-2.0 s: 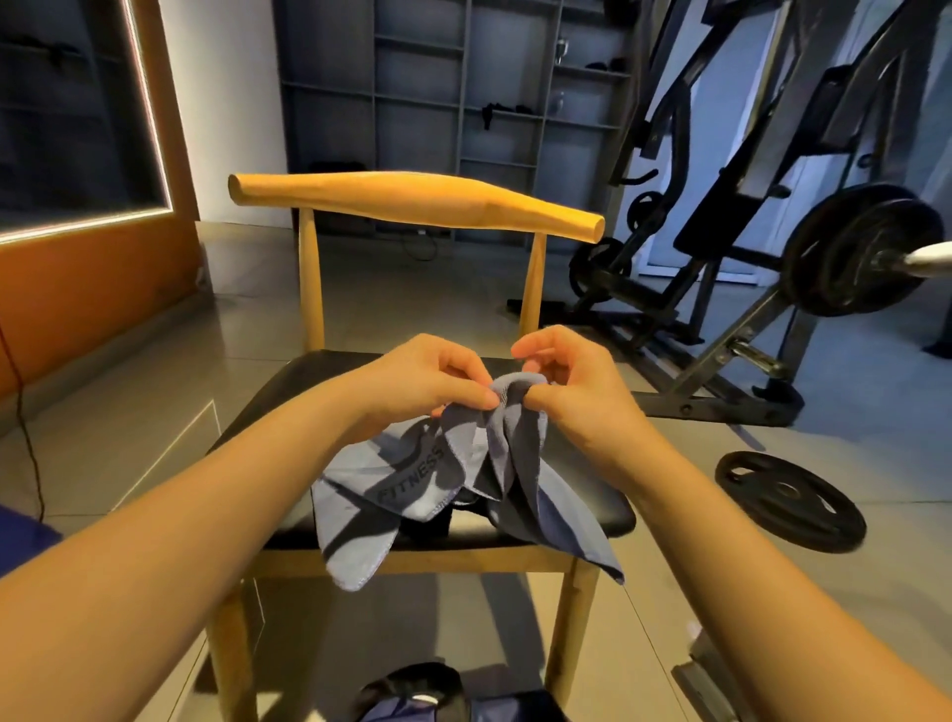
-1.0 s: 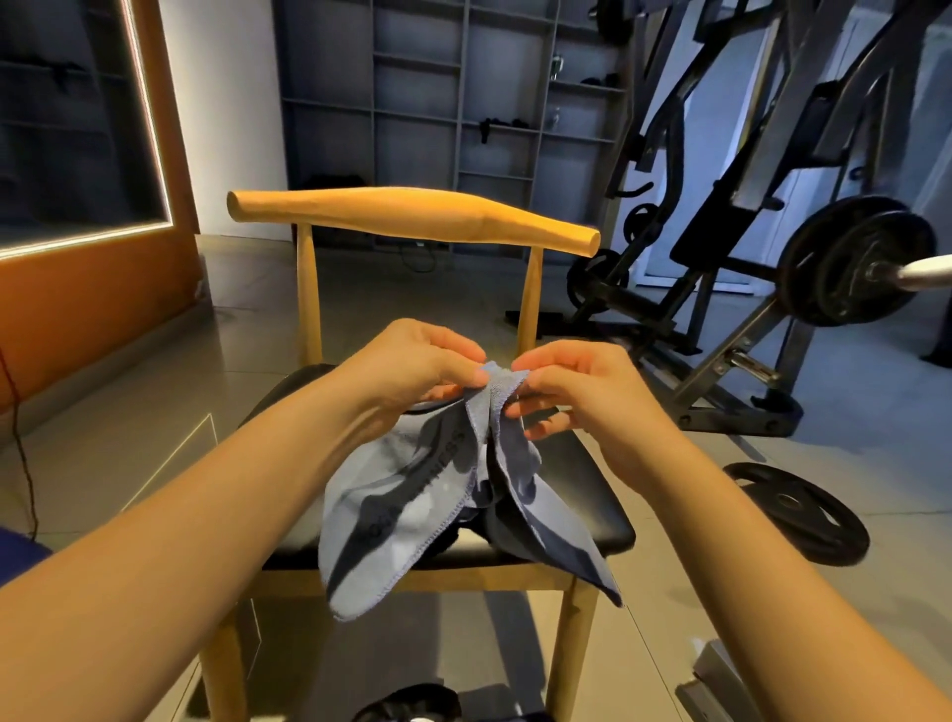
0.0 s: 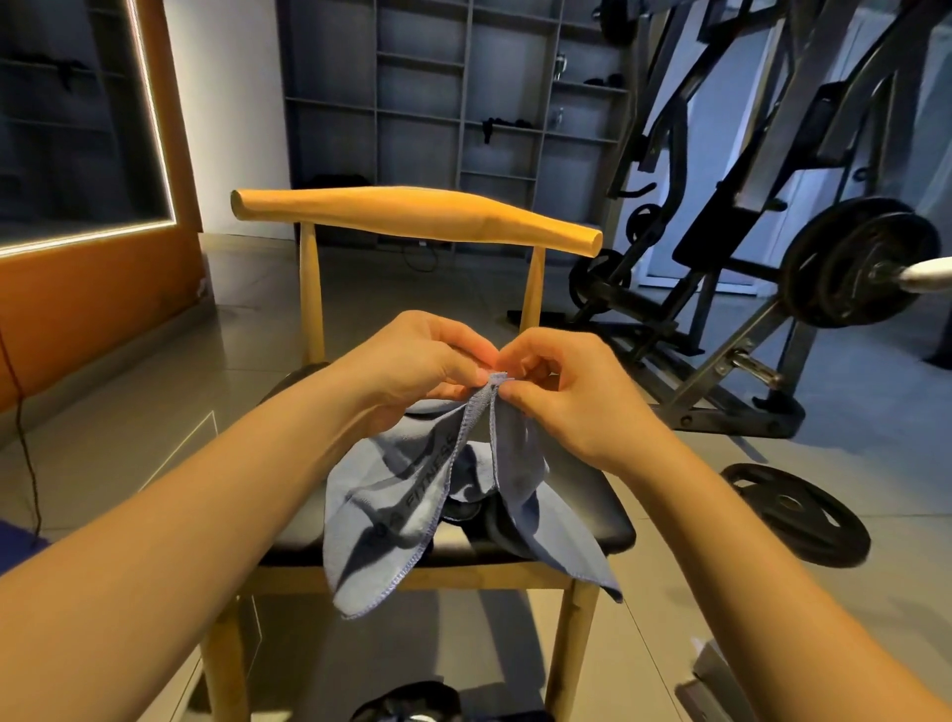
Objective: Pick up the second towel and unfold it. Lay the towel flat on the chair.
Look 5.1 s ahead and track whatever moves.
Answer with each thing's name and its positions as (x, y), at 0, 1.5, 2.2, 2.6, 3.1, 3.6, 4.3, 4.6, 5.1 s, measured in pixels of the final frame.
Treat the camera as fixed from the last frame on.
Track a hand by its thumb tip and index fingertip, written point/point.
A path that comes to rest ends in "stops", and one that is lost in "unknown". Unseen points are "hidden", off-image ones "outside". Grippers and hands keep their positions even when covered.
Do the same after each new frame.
blue fitness towel: (461, 488) (525, 454) (529, 461) (560, 441) (484, 393) (422, 322) (410, 476) (414, 478) (414, 482)
left hand: (484, 381)/(499, 372) (498, 507)/(499, 482) (606, 560)/(590, 549) (534, 491)/(526, 496) (348, 326)/(347, 338) (196, 114)/(199, 110) (295, 295)/(298, 296) (318, 340)/(320, 340) (380, 384)/(374, 372)
right hand: (500, 380)/(489, 366) (587, 367)/(576, 366) (622, 388)/(616, 391) (642, 363)/(631, 366) (651, 260)/(643, 264) (642, 81)/(627, 85) (561, 304)/(553, 308) (534, 347)/(526, 349) (511, 391)/(512, 384)

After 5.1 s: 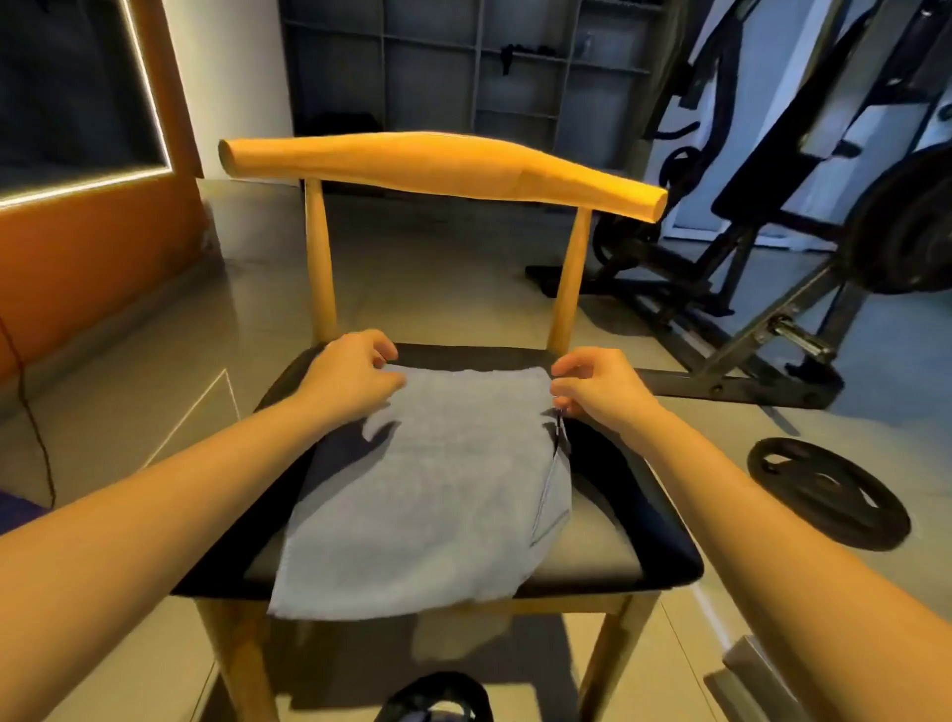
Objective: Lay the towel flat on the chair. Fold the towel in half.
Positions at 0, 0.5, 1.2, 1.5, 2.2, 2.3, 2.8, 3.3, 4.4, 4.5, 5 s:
blue fitness towel: (443, 488) (432, 458) (445, 466) (444, 467) (464, 474) (464, 476) (468, 494) (469, 496) (448, 558) (447, 545) (445, 457)
left hand: (402, 376)/(395, 361) (510, 513)/(493, 523) (491, 521)/(483, 532) (494, 519)/(487, 536) (502, 568)/(479, 552) (502, 578)/(486, 548) (348, 645)/(385, 571) (315, 575)/(323, 558) (277, 575)/(296, 548) (269, 551)/(291, 530) (317, 375)/(318, 391)
right hand: (553, 385)/(554, 376) (559, 518)/(547, 499) (549, 549)/(565, 530) (554, 541)/(574, 556) (630, 561)/(636, 583) (628, 568)/(630, 585) (634, 573)/(634, 567) (710, 536)/(675, 530) (690, 617)/(654, 615) (708, 591)/(655, 576) (571, 384)/(576, 397)

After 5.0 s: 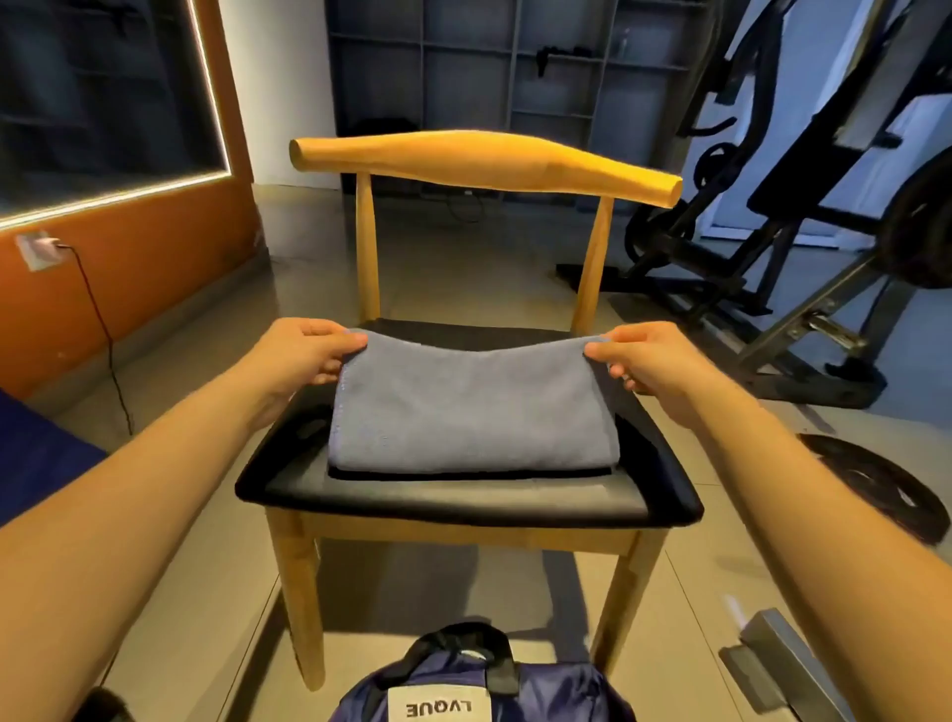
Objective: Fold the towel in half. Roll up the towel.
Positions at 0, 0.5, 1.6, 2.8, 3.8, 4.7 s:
blue fitness towel: (473, 408) (472, 420) (470, 415) (521, 411) (528, 419) (509, 422)
left hand: (368, 335)/(368, 349) (354, 373)/(356, 383) (373, 387)/(356, 393) (503, 329)/(491, 322) (506, 469)/(493, 473) (458, 446)/(429, 478)
right hand: (586, 348)/(590, 359) (572, 372)/(575, 381) (542, 381)/(552, 384) (595, 424)/(602, 430) (597, 448)/(607, 437) (567, 466)/(578, 482)

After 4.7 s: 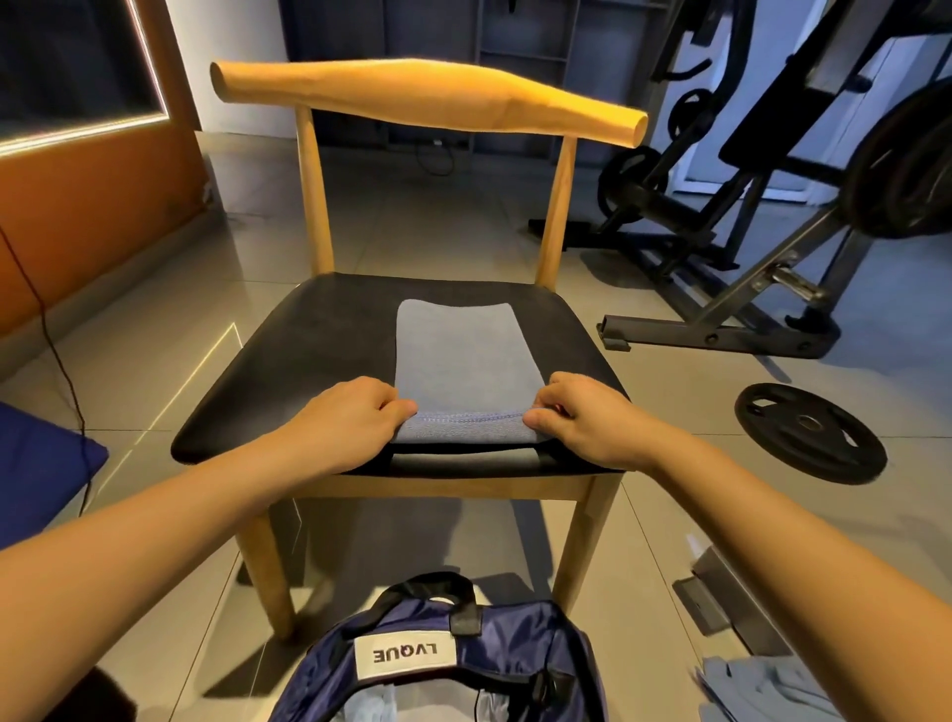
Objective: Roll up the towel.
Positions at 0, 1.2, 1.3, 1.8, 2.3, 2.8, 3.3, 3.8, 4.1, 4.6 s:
blue fitness towel: (464, 372) (464, 369) (463, 366) (454, 378) (452, 373) (448, 375) (447, 370) (443, 383) stops
left hand: (411, 397)/(383, 431) (433, 414)/(435, 409) (433, 407)/(436, 400) (421, 396)/(410, 405) (427, 414)/(428, 386) (406, 376)/(397, 386) (415, 397)/(412, 364) (396, 364)/(387, 370) (409, 377)/(404, 368) (392, 352)/(386, 357)
right hand: (522, 414)/(534, 430) (517, 393)/(526, 381) (503, 428)/(506, 404) (509, 391)/(528, 421) (495, 391)/(509, 389) (502, 388)/(527, 409) (487, 394)/(498, 375) (494, 370)/(511, 371) (485, 388)/(501, 380) (498, 364)/(501, 365)

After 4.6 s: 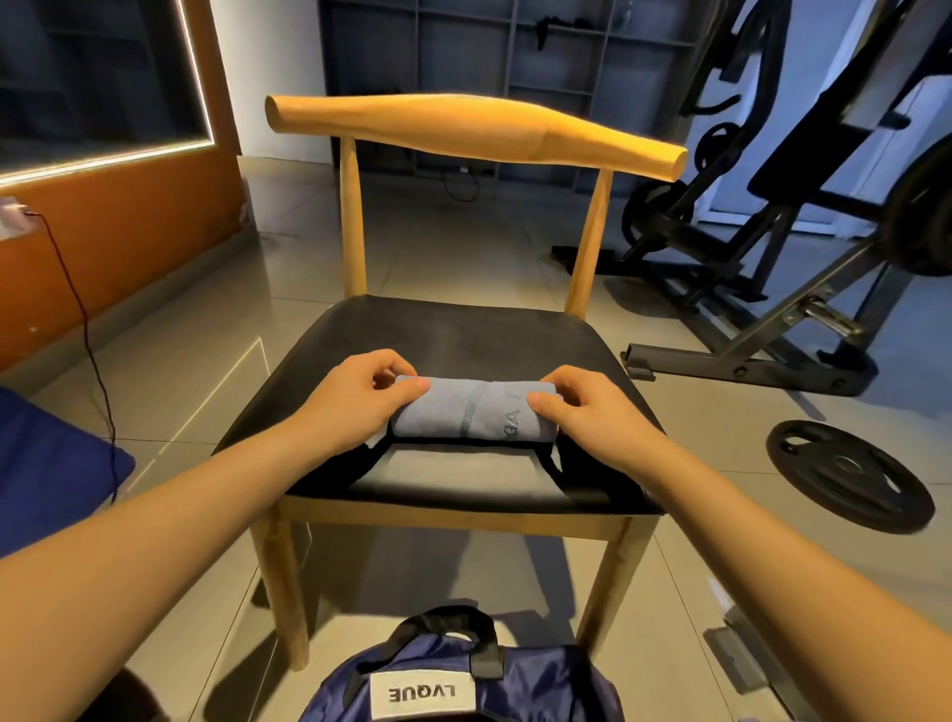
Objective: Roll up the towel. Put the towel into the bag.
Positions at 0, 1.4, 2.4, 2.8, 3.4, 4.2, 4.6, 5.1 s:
blue fitness towel: (473, 411) (475, 415) (491, 585) (506, 686) outside (408, 721) outside outside
navy duffel bag: (461, 688) (461, 688) (461, 688) (461, 688) outside outside outside outside
left hand: (426, 379)/(420, 383) (435, 413)/(416, 405) (451, 496)/(457, 491) (465, 583)/(477, 579) (424, 693)/(421, 657) (440, 617)/(421, 629) (442, 617)/(428, 629) (431, 641)/(427, 634)
right hand: (533, 395)/(535, 396) (534, 396)/(526, 396) (480, 565)/(472, 529) (527, 638)/(506, 616) outside outside/(431, 688) outside/(422, 694) outside

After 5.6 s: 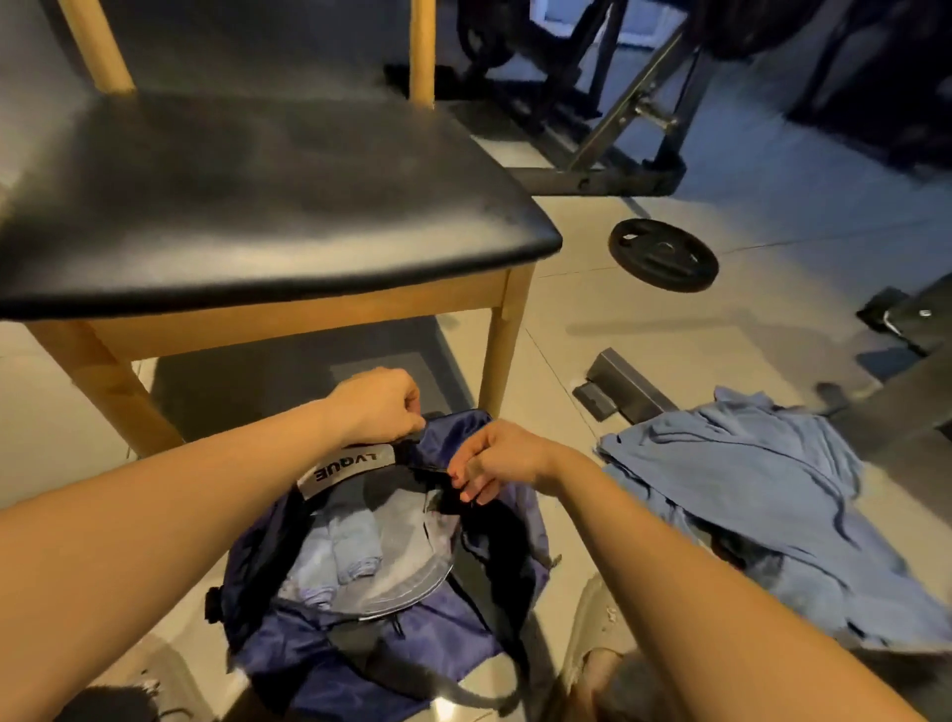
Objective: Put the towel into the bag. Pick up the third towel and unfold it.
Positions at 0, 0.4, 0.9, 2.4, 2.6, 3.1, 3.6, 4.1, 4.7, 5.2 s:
blue fitness towel: (751, 484) (751, 484) (735, 503) (578, 182) (488, 151) (371, 150) outside (325, 137) (335, 167) (368, 133)
navy duffel bag: (384, 569) (405, 438) stops
left hand: (421, 424)/(409, 427) (637, 390)/(627, 390) (729, 460)/(719, 422) outside outside outside outside outside/(107, 4) outside/(194, 13) outside
right hand: (474, 478)/(460, 484) (725, 372)/(711, 378) (811, 491)/(803, 459) (807, 86)/(814, 114) (713, 14)/(712, 41) (514, 4)/(558, 41) outside (484, 47)/(475, 69) (471, 155)/(516, 195) outside

